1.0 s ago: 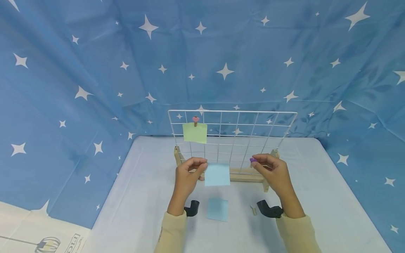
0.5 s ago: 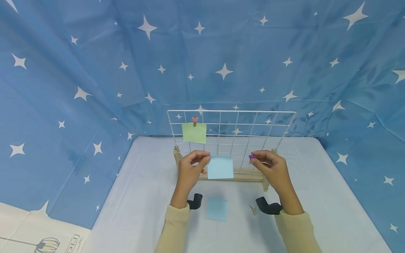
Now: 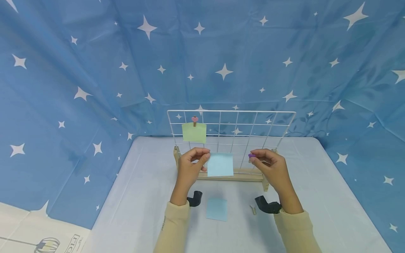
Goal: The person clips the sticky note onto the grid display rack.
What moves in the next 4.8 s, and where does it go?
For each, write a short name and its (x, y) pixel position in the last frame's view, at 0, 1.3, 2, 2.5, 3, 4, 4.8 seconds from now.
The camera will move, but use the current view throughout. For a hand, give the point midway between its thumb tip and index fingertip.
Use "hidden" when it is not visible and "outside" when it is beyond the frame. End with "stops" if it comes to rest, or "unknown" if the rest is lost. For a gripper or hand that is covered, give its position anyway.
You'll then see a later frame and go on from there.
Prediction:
light blue sticky note: (220, 165) (221, 159) (222, 155) (223, 153) (223, 150) (224, 145) (226, 140)
purple heart clothespin: (251, 157) (249, 155) (249, 150) (249, 148) (248, 144) (245, 138) (241, 135)
left hand: (213, 154) (214, 149) (215, 144) (216, 141) (216, 139) (216, 134) (218, 129)
right hand: (255, 157) (253, 154) (253, 150) (253, 147) (252, 143) (248, 138) (246, 134)

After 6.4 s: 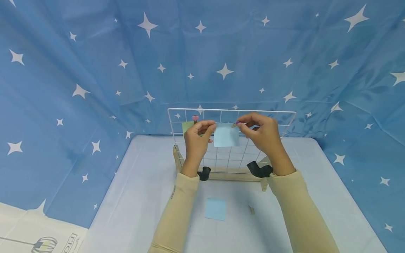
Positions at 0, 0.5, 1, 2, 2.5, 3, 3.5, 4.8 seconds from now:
purple heart clothespin: (236, 124) (235, 122) (230, 122) stops
left hand: (219, 124) (219, 124) (219, 124) (220, 123) (219, 125) (217, 132) (215, 141) (212, 160)
right hand: (242, 123) (240, 121) (234, 121) (231, 119) (239, 121) (241, 131) (243, 139) (251, 159)

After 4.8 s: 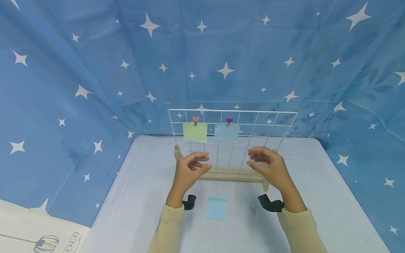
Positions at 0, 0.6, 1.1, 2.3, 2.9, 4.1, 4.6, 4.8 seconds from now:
left hand: (212, 160) (211, 168) (211, 174) (211, 186) (211, 192) (211, 194) (212, 196) (213, 197)
right hand: (252, 159) (255, 167) (257, 174) (257, 187) (258, 193) (257, 200) (257, 203) (257, 205)

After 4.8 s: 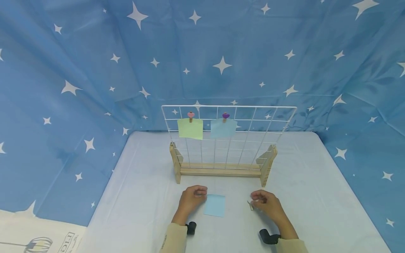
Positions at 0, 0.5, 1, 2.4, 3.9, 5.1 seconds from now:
light blue sticky note: (215, 205) (215, 205) (216, 204) (215, 195) (220, 183) (225, 177)
white heart clothespin: (250, 205) (250, 204) (252, 204) (260, 196) (263, 181) (264, 173)
left hand: (210, 194) (210, 195) (210, 195) (210, 188) (215, 176) (219, 169)
right hand: (255, 201) (254, 204) (256, 204) (263, 195) (266, 178) (268, 171)

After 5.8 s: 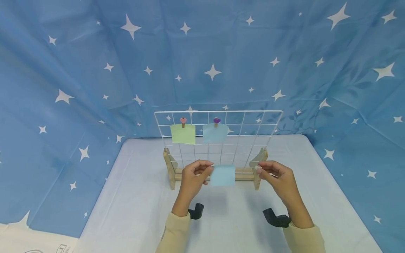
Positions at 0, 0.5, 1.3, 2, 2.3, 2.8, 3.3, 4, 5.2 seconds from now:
light blue sticky note: (222, 176) (225, 173) (229, 169) (232, 161) (235, 159) (238, 156) (241, 152) (245, 149) (250, 142)
white heart clothespin: (256, 169) (255, 166) (257, 162) (261, 156) (262, 154) (264, 150) (265, 146) (265, 142) (266, 133)
left hand: (216, 168) (219, 165) (222, 160) (225, 153) (228, 150) (232, 147) (234, 142) (239, 140) (244, 133)
right hand: (261, 168) (260, 165) (262, 160) (266, 154) (267, 153) (269, 148) (270, 143) (270, 138) (274, 131)

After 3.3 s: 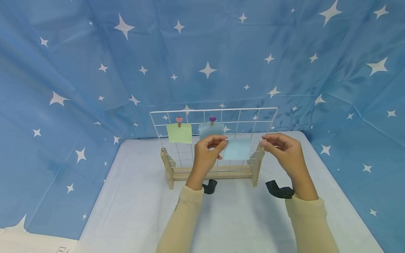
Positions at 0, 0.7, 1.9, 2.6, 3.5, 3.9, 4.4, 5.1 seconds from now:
light blue sticky note: (237, 150) (242, 147) (247, 139) (246, 135) (245, 132) (245, 132) (244, 129) (245, 129)
white heart clothespin: (261, 143) (261, 139) (262, 130) (260, 125) (256, 120) (250, 119) stops
left hand: (231, 141) (235, 138) (240, 131) (240, 127) (239, 124) stops
right hand: (266, 140) (266, 135) (269, 128) (267, 123) (263, 120) (257, 118) (254, 118) (253, 117)

